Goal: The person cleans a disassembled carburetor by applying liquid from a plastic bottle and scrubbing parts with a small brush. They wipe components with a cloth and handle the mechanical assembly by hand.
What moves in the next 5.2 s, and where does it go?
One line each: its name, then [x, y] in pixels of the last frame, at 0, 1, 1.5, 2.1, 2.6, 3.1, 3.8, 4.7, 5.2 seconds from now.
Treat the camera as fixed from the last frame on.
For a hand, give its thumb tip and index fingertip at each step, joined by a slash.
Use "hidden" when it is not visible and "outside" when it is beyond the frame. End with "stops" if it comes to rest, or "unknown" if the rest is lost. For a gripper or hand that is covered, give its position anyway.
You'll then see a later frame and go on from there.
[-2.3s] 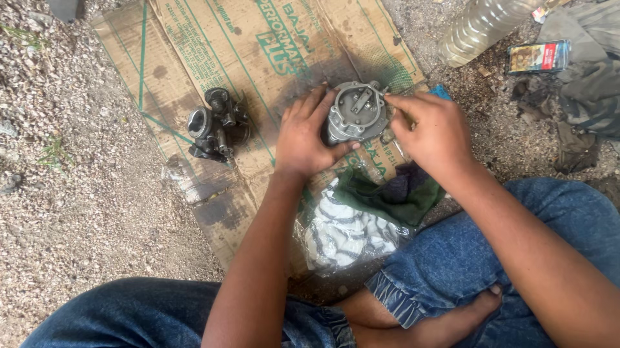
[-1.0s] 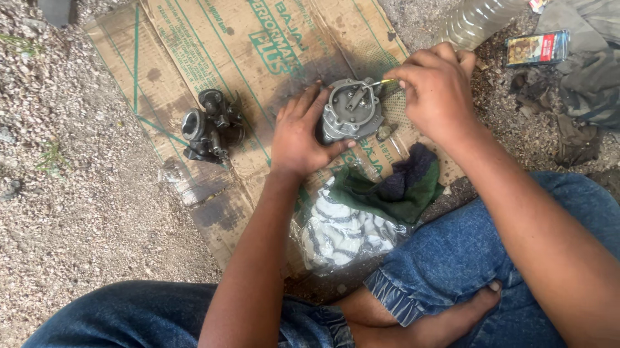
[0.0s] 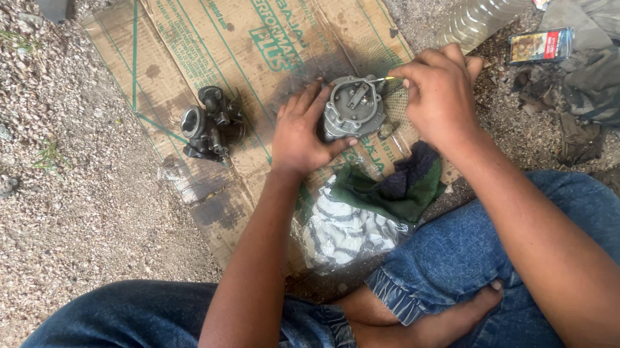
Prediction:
yellow-handled screwdriver: [392, 78] [398, 75] [388, 80] [427, 78] [401, 81] [393, 85] [395, 78] [396, 77] [403, 72]
left hand: [354, 148]/[327, 85] [356, 147]/[328, 84] [354, 145]/[327, 84] [359, 143]/[327, 72] [352, 144]/[353, 103] stops
right hand: [408, 82]/[397, 79] [423, 81]/[403, 78] [402, 85]/[393, 79] [421, 88]/[416, 70] [402, 89]/[400, 77] [406, 87]/[398, 84] [408, 80]/[398, 76] [407, 79]/[397, 79] [415, 75]/[409, 76]

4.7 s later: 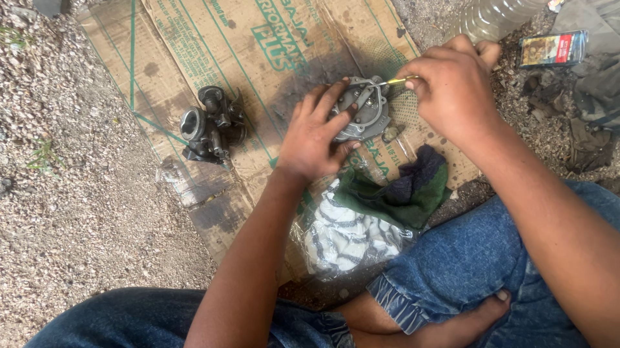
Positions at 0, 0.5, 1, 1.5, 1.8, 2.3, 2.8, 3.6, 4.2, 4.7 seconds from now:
yellow-handled screwdriver: [399, 80] [407, 76] [408, 71] [401, 69] [403, 74] [402, 68] [432, 68] [410, 58] [397, 79] [392, 78]
left hand: [354, 149]/[355, 110] [356, 147]/[355, 109] [356, 148]/[354, 111] [356, 148]/[356, 109] [356, 147]/[356, 112] [355, 146]/[355, 109] [361, 145]/[350, 86] [359, 135]/[342, 79] [358, 134]/[338, 82] [364, 132]/[344, 81]
right hand: [411, 82]/[401, 83] [419, 79]/[413, 80] [422, 74]/[415, 75] [421, 67]/[412, 75] [425, 71]/[414, 78] [421, 71]/[409, 79] [462, 42]/[427, 44] [412, 78]/[408, 57] [399, 89]/[388, 73] [397, 87]/[386, 69]

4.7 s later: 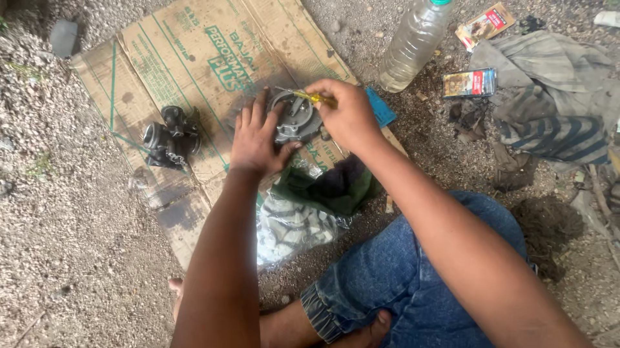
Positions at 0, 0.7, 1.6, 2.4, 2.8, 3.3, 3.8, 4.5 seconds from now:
yellow-handled screwdriver: [314, 98] [349, 90] [358, 116] [324, 134] [328, 136] [323, 138] stops
round silver carburetor housing: [294, 116] [290, 117] [307, 134] stops
left hand: [301, 145]/[281, 101] [293, 149]/[277, 105] [305, 164]/[299, 125] [307, 164]/[303, 130] [305, 170]/[307, 134] stops
right hand: [320, 105]/[309, 91] [354, 98]/[344, 83] [362, 126]/[359, 109] [334, 148]/[322, 133] [335, 151]/[326, 133] [328, 151]/[321, 131] stops

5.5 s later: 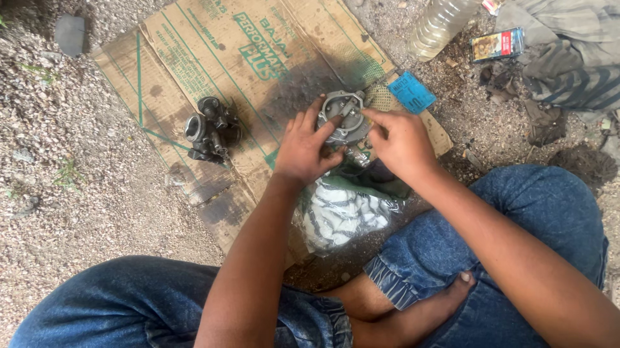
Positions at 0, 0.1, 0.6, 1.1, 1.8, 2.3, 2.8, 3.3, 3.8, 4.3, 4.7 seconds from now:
right hand: [371, 125]/[361, 105] [373, 133]/[363, 114] [371, 134]/[360, 116] [370, 132]/[360, 114] [372, 134]/[359, 115] [372, 136]/[360, 118] [366, 138]/[355, 122] [372, 133]/[360, 119] [374, 129]/[363, 115] [371, 126]/[358, 114] [369, 128]/[356, 117]

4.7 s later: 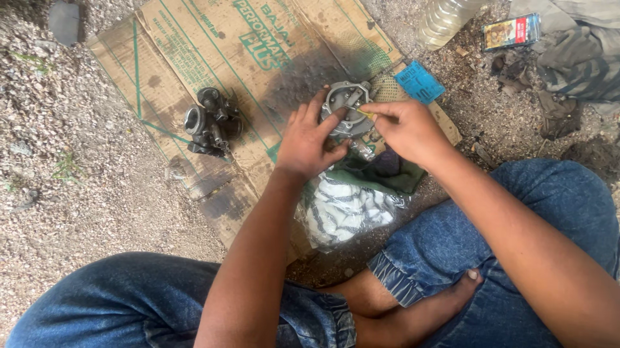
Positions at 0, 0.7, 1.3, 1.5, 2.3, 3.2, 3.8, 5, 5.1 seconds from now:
yellow-handled screwdriver: [368, 114] [376, 107] [375, 115] [372, 118] [378, 116] [394, 104] [395, 104] [387, 105] [387, 106]
right hand: [377, 120]/[364, 108] [386, 120]/[373, 101] [384, 128]/[367, 110] [383, 132]/[369, 113] [384, 126]/[370, 107] [390, 112]/[383, 96] [394, 113]/[388, 99] [386, 113]/[381, 96] [388, 116]/[383, 99]

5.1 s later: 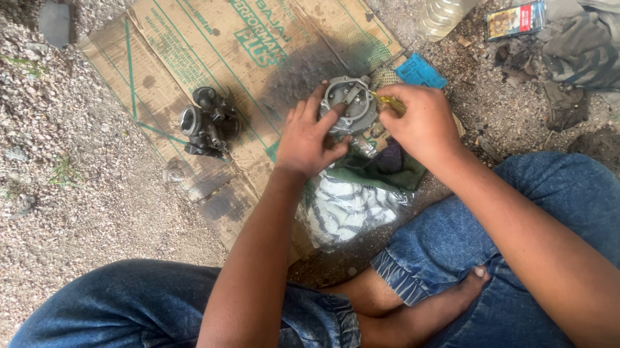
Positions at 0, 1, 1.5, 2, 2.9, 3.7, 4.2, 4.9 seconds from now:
yellow-handled screwdriver: [386, 100] [382, 99] [386, 100] [382, 103] [378, 102] [375, 88] [357, 76] [367, 68]
right hand: [386, 110]/[381, 92] [382, 110]/[375, 91] [386, 110]/[381, 91] [382, 111]/[378, 96] [378, 113]/[376, 99] [397, 101]/[379, 87] [359, 60]/[356, 65] [371, 61]/[363, 66]

